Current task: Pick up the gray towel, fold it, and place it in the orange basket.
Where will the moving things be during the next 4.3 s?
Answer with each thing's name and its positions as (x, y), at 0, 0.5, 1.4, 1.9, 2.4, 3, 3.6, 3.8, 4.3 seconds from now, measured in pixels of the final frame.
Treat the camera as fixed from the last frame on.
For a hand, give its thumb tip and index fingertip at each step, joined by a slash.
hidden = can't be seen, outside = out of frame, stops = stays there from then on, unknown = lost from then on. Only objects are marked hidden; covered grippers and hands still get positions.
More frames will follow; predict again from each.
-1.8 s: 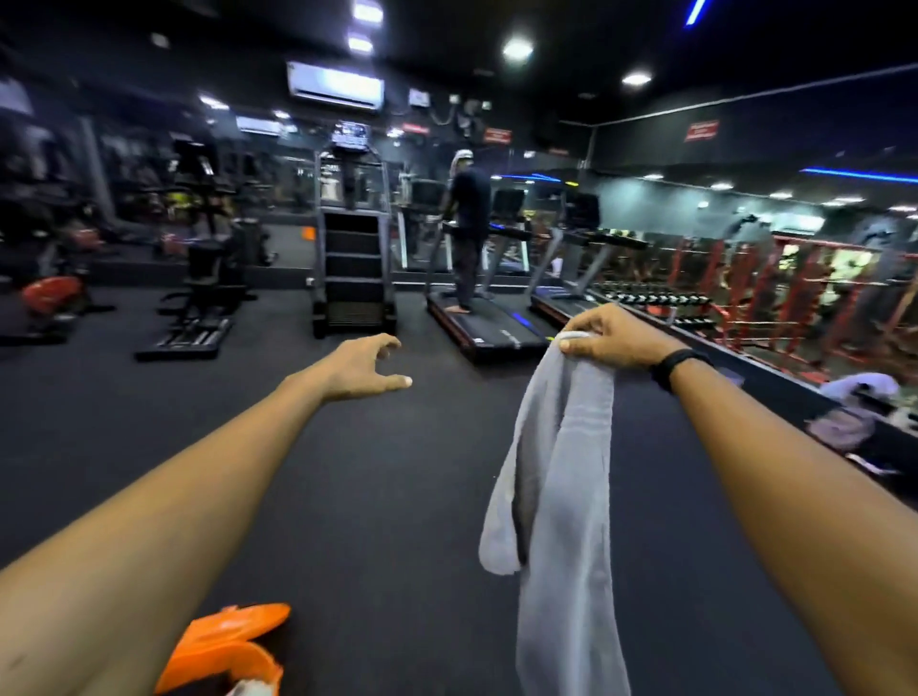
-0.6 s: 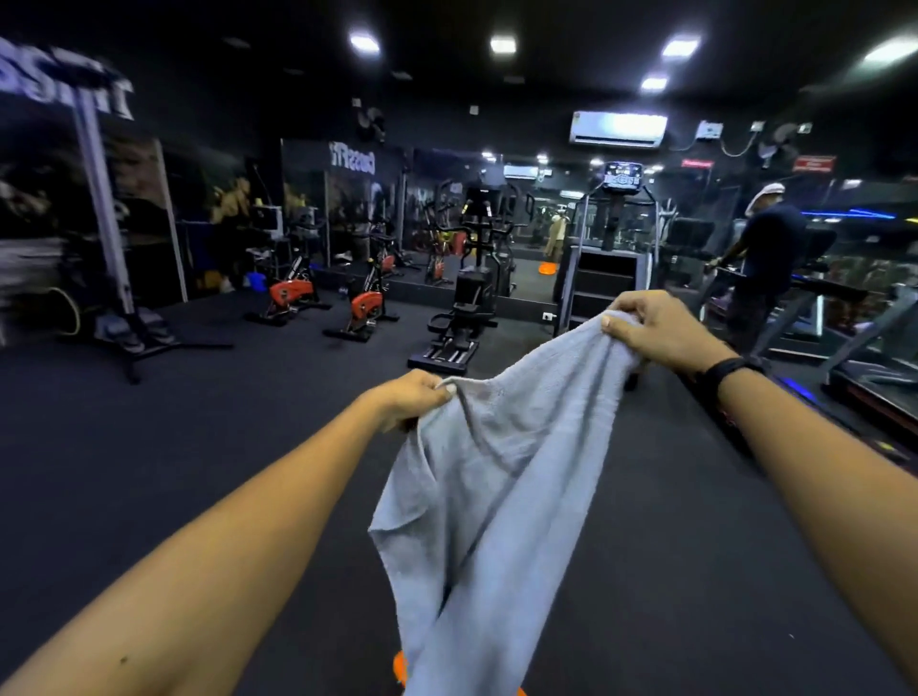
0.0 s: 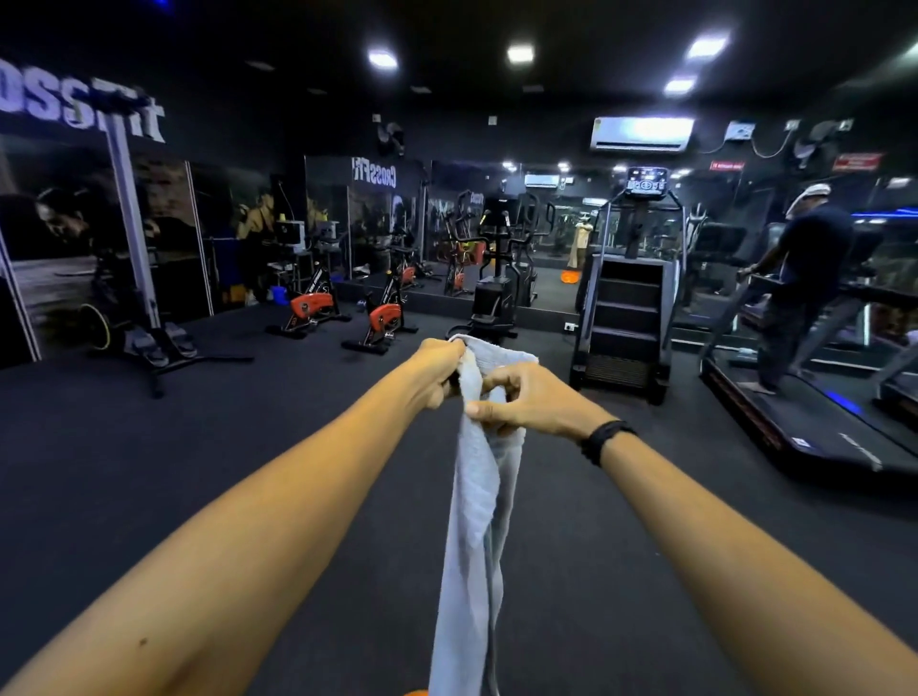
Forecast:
gray towel: (473, 531) (442, 508) (445, 500) (464, 462) (463, 495) (471, 490) (467, 499) (452, 508) (448, 496)
left hand: (459, 347)/(471, 356) (452, 330)/(461, 338) (429, 347)/(431, 345) (413, 320)/(418, 322) (436, 352)/(426, 371) (447, 379)/(459, 407) (421, 381)/(440, 397) (423, 398)/(436, 400) (416, 377)/(421, 368)
right hand: (460, 411)/(479, 413) (440, 398)/(480, 403) (533, 388)/(560, 387) (530, 356)/(547, 342) (530, 365)/(559, 371) (534, 389)/(530, 389) (533, 393)/(522, 393) (527, 409)/(526, 410) (513, 386)/(516, 384)

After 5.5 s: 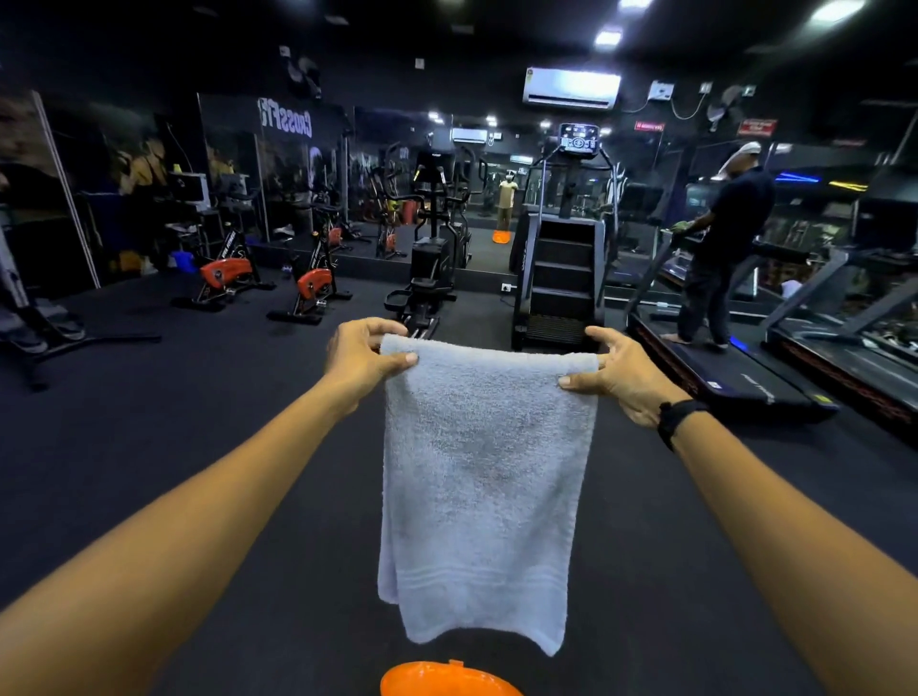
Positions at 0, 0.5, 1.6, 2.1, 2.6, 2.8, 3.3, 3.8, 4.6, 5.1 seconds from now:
gray towel: (482, 488) (490, 490) (505, 454) (497, 476) (505, 492) (488, 465) (496, 409) (519, 422) (528, 506) outside
left hand: (419, 362)/(405, 337) (408, 355)/(415, 351) (446, 399)/(429, 361) (437, 410)/(408, 406) (495, 376)/(481, 402) (477, 398)/(470, 395) (421, 353)/(423, 342) (407, 390)/(394, 364) (419, 476)/(413, 456) (406, 630)/(405, 617)
right hand: (558, 390)/(565, 347) (559, 393)/(579, 388) (563, 420)/(572, 377) (553, 416)/(576, 410) (477, 424)/(479, 406) (494, 415)/(494, 395) (538, 441)/(527, 417) (539, 388)/(548, 375) (535, 486)/(557, 479) outside/(522, 685)

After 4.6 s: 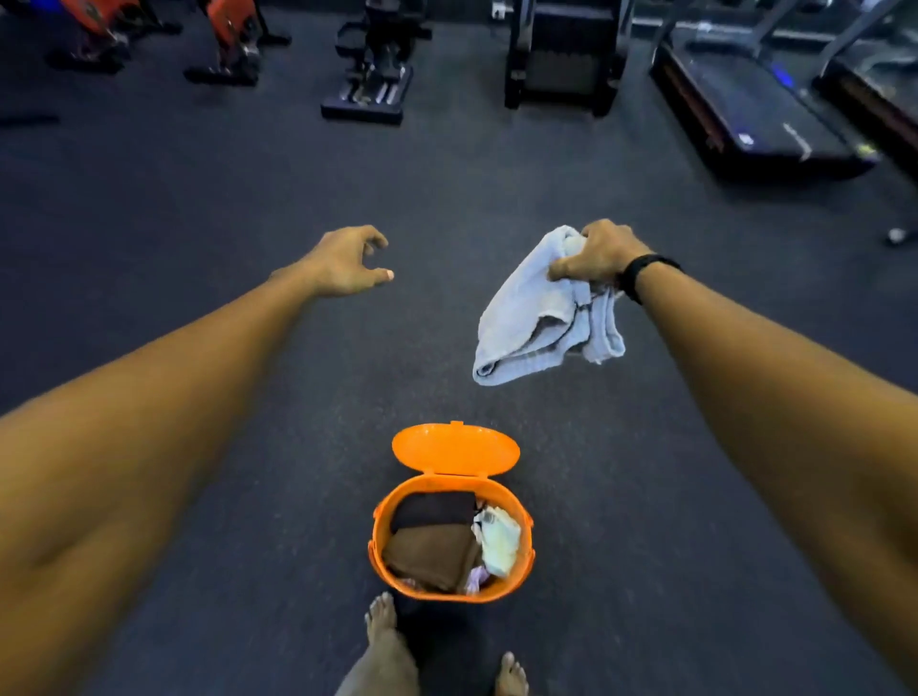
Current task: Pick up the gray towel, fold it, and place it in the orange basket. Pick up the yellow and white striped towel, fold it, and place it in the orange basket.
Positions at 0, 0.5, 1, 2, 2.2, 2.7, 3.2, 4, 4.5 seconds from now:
gray towel: (542, 313) (493, 483) (477, 516) (476, 530) (471, 529) (489, 476) hidden hidden hidden
left hand: (391, 278)/(381, 252) (405, 422)/(403, 410) (471, 528)/(460, 516) (469, 546)/(472, 511) (466, 543)/(464, 516) (478, 415)/(466, 383) (546, 152)/(519, 101) outside unknown
right hand: (546, 281)/(575, 270) (503, 471)/(519, 455) (478, 547)/(486, 514) (479, 562)/(486, 516) (485, 568)/(487, 514) (524, 418)/(536, 384) (675, 170)/(705, 125) unknown

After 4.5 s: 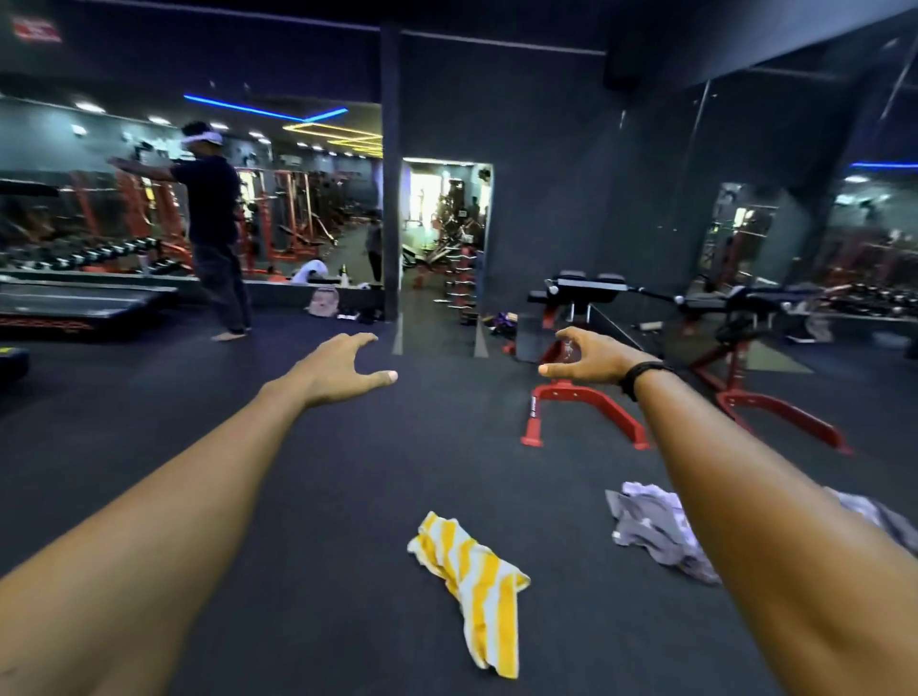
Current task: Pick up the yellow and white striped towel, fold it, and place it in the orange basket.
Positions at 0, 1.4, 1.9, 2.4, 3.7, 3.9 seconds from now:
yellow and white striped towel: (473, 584) (473, 584) (479, 593) (469, 578) (334, 404) (256, 433)
left hand: (398, 376)/(373, 337) (468, 537)/(458, 530) (467, 629)/(456, 625) (462, 601)/(451, 598) (277, 341)/(219, 331) (203, 366)/(113, 365)
right hand: (540, 370)/(558, 335) (521, 570)/(531, 566) (507, 658)/(525, 653) (503, 610)/(503, 604) (320, 277)/(296, 266) (237, 263)/(241, 267)

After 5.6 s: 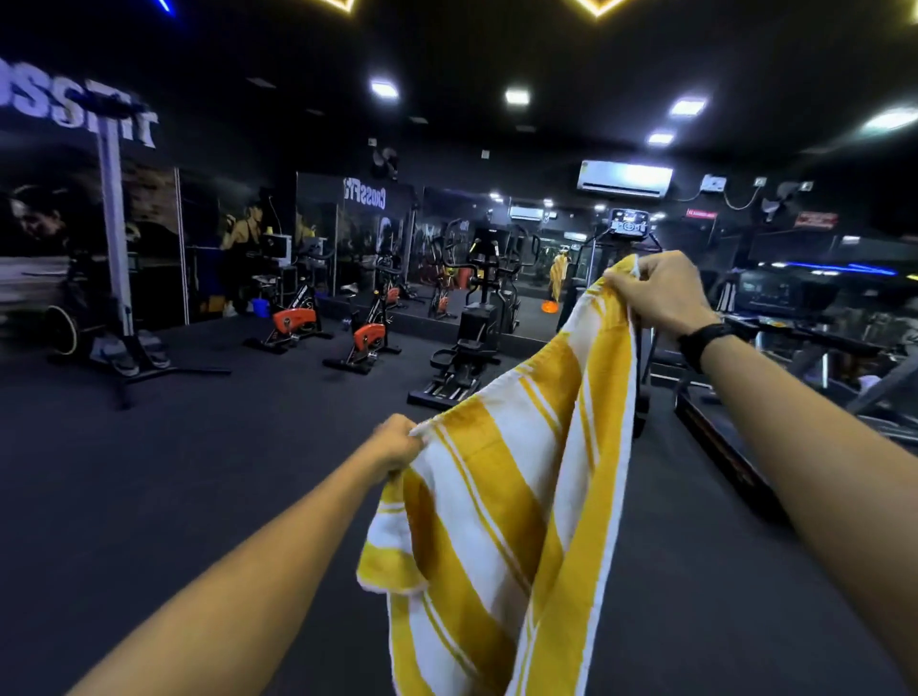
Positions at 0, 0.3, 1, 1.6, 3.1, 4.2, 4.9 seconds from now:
yellow and white striped towel: (509, 502) (472, 517) (416, 469) (452, 484) (484, 454) (458, 504) (465, 502)
left hand: (422, 444)/(413, 451) (451, 382)/(451, 395) (441, 336)/(443, 343) (396, 353)/(400, 351) (440, 350)/(445, 352) (421, 400)/(418, 403) (417, 399)/(419, 389)
right hand: (608, 274)/(627, 303) (541, 367)/(553, 377) (447, 434)/(470, 439) (532, 404)/(560, 411) (580, 396)/(583, 386) (552, 433)/(550, 433) (563, 411)/(563, 407)

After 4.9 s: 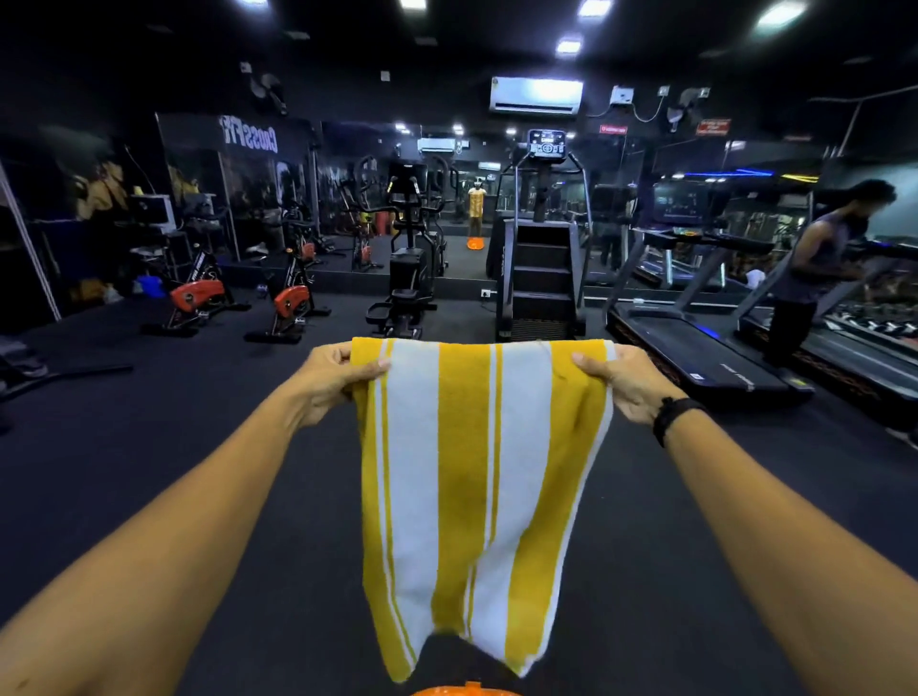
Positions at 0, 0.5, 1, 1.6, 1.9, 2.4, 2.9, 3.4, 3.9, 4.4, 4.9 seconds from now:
yellow and white striped towel: (476, 488) (490, 492) (484, 485) (475, 492) (473, 523) (483, 446) (468, 462) (465, 474) (485, 504) (514, 503) (481, 457)
left hand: (394, 378)/(391, 363) (397, 361)/(371, 345) (400, 365)/(387, 335) (397, 374)/(380, 361) (389, 421)/(384, 412) (403, 368)/(397, 375) (380, 384)/(364, 365) (388, 414)/(372, 408) (439, 409)/(428, 414) (470, 404)/(459, 413) (417, 346)/(427, 330)
right hand: (571, 361)/(566, 356) (576, 371)/(573, 362) (581, 385)/(577, 362) (576, 382)/(586, 377) (576, 427)/(586, 415) (577, 385)/(562, 382) (565, 371)/(562, 377) (562, 431)/(575, 425) (495, 403)/(522, 401) (452, 431)/(452, 422) (532, 492)/(504, 447)

